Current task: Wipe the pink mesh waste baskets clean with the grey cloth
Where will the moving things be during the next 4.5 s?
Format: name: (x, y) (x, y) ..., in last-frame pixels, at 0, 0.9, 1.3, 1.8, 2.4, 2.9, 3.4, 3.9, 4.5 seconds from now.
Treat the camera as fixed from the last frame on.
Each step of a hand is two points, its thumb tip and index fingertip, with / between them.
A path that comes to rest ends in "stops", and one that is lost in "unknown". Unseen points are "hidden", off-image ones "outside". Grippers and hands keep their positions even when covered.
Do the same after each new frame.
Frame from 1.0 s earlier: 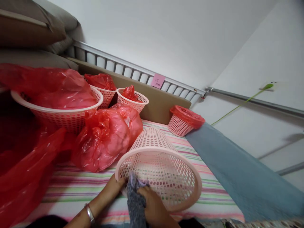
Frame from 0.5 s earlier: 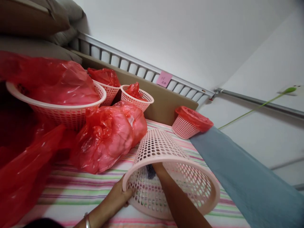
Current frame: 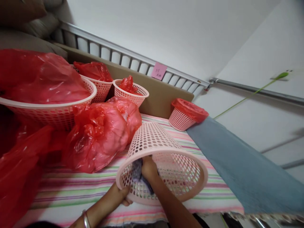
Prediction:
grey cloth: (139, 172) (142, 160) (137, 182) (137, 193) (149, 170) (145, 163) (150, 194) (142, 155) (136, 196)
left hand: (134, 183)/(132, 177) (135, 182)/(134, 188) (136, 187)/(135, 180) (126, 175)/(127, 168) (134, 179)/(134, 178) (134, 177)/(130, 171) (134, 178)/(131, 168) (135, 179)/(132, 173) (133, 181)/(133, 173)
right hand: (142, 160)/(139, 155) (141, 144)/(141, 140) (140, 174)/(137, 167) (142, 190)/(137, 182) (146, 160)/(145, 148) (143, 152)/(142, 143) (156, 192)/(150, 171) (141, 142)/(141, 139) (140, 195)/(139, 184)

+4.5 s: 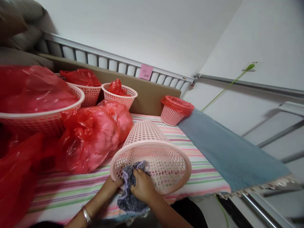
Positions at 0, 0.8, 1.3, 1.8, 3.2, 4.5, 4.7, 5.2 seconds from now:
grey cloth: (130, 189) (137, 157) (128, 199) (135, 153) (137, 155) (134, 153) (132, 159) (130, 191)
left hand: (125, 174)/(126, 169) (124, 172)/(123, 162) (123, 173)/(125, 163) (125, 173)/(125, 163) (125, 172)/(127, 174) (125, 173)/(126, 172) (126, 174)/(126, 173) (122, 172)/(122, 163)
right hand: (134, 187)/(132, 178) (134, 144)/(133, 141) (139, 203)/(133, 187) (134, 142)/(133, 138) (136, 141)/(135, 138) (134, 144)/(134, 140) (133, 152)/(133, 146) (136, 188)/(131, 176)

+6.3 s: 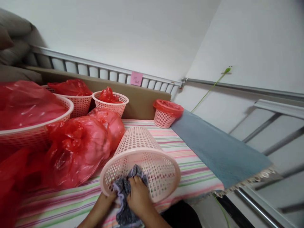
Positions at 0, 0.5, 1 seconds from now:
pink mesh waste basket: (140, 165) (140, 170) (141, 175)
grey cloth: (125, 196) (127, 204) (131, 212)
right hand: (132, 195)/(129, 184) (137, 204)/(130, 192) (139, 206)/(133, 194)

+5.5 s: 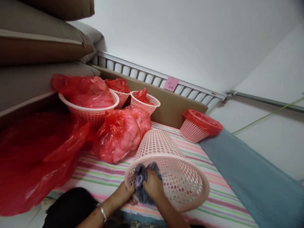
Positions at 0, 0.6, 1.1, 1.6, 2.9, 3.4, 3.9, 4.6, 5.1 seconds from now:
pink mesh waste basket: hidden (166, 170) (165, 170) (166, 174) (168, 172) (165, 170) (168, 173) (163, 170) (160, 169)
grey cloth: (143, 182) (152, 172) (145, 180) (149, 194) (151, 166) (142, 196) (153, 167) (141, 188) (141, 185)
right hand: (146, 180)/(146, 170) (156, 160)/(154, 154) (148, 173)/(147, 165) (153, 185)/(150, 177) (147, 147)/(149, 144) (147, 200)/(140, 184) (156, 153)/(154, 148) (147, 189)/(141, 176) (148, 184)/(143, 172)

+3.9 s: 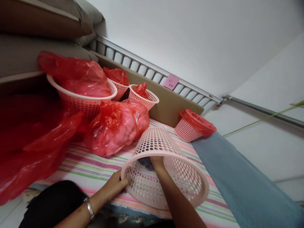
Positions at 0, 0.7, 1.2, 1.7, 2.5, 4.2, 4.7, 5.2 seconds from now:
pink mesh waste basket: (162, 169) (157, 166) (154, 165) (158, 165) (161, 172) (159, 168) (158, 171) (163, 171)
grey cloth: (147, 163) (133, 183) (134, 179) (140, 158) (141, 167) hidden (131, 188) hidden
left hand: (131, 176)/(132, 172) (130, 173)/(132, 178) (127, 166)/(128, 162) (129, 170)/(130, 162) (134, 178)/(133, 167) (133, 177)/(134, 170) (132, 176)/(133, 168) (134, 178)/(134, 171)
right hand: (151, 149)/(149, 144) (138, 184)/(134, 171) (140, 179)/(136, 167) (142, 143)/(141, 141) (147, 156)/(148, 149) unknown

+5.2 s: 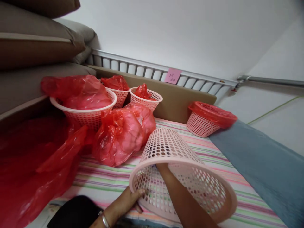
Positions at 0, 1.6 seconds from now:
pink mesh waste basket: (177, 177) (171, 171)

